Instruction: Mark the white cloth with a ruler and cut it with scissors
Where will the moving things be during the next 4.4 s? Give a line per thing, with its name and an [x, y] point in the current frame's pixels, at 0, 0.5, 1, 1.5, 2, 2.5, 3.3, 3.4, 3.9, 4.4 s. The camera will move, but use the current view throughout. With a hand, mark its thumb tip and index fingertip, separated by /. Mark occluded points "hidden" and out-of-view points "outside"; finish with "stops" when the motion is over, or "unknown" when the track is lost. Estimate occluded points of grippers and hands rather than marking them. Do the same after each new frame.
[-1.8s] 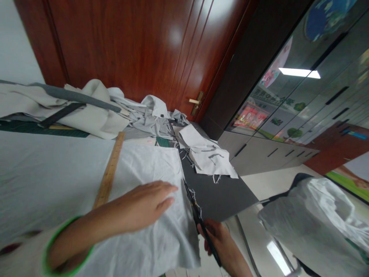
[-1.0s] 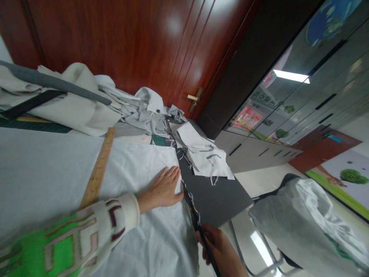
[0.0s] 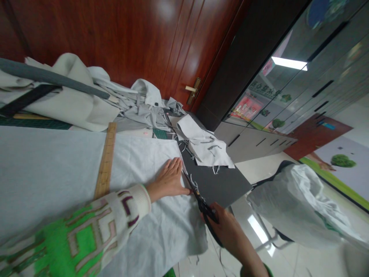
black tailor's scissors: [201, 202] [200, 201] [200, 199] [199, 199] [201, 200] [200, 199] [197, 191] [197, 191] [198, 192] [201, 194]
right hand: [204, 213]/[208, 216] [201, 208]/[203, 214] [201, 207]/[203, 213] [202, 208]/[202, 215] [203, 209]/[206, 213] [200, 205]/[205, 208] [201, 196]/[201, 200] [199, 196]/[200, 199] [203, 198]/[201, 200] [203, 200]/[206, 204]

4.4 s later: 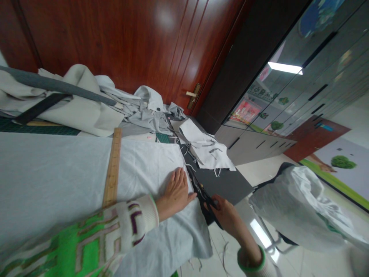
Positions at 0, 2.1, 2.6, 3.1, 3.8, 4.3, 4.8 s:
black tailor's scissors: [205, 196] [241, 213] [241, 215] [216, 200] [205, 193] [202, 191] [200, 188]
left hand: [194, 194]/[185, 173] [266, 210]/[248, 243] [261, 215]/[282, 268] [204, 159]/[204, 161] [187, 185]/[179, 164] stops

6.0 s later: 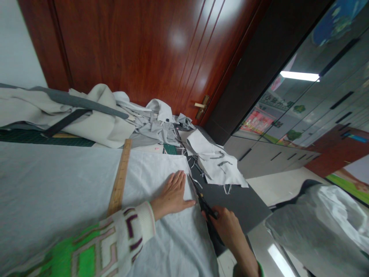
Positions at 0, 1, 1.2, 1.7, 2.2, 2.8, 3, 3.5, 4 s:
black tailor's scissors: [204, 205] [204, 205] [205, 205] [208, 206] [205, 203] [203, 197] stops
right hand: [206, 211]/[208, 217] [206, 211]/[209, 221] [206, 212]/[209, 221] [210, 213]/[216, 215] [207, 213]/[214, 212] [204, 204]/[211, 208] [203, 202]/[209, 206] stops

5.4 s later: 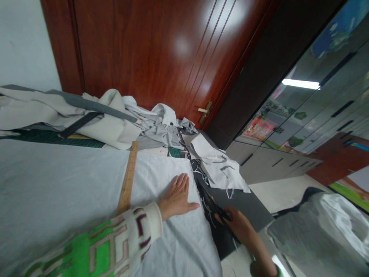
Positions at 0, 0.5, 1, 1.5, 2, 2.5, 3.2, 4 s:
black tailor's scissors: [214, 207] [210, 198] [207, 196] [205, 194] [204, 193] [204, 192] [212, 197] [205, 192]
right hand: [215, 213]/[222, 218] [211, 203]/[216, 207] [209, 202]/[214, 206] [206, 198]/[210, 202] [205, 197]/[209, 201] [205, 198]/[209, 202] [213, 202]/[216, 203] [206, 198]/[211, 199]

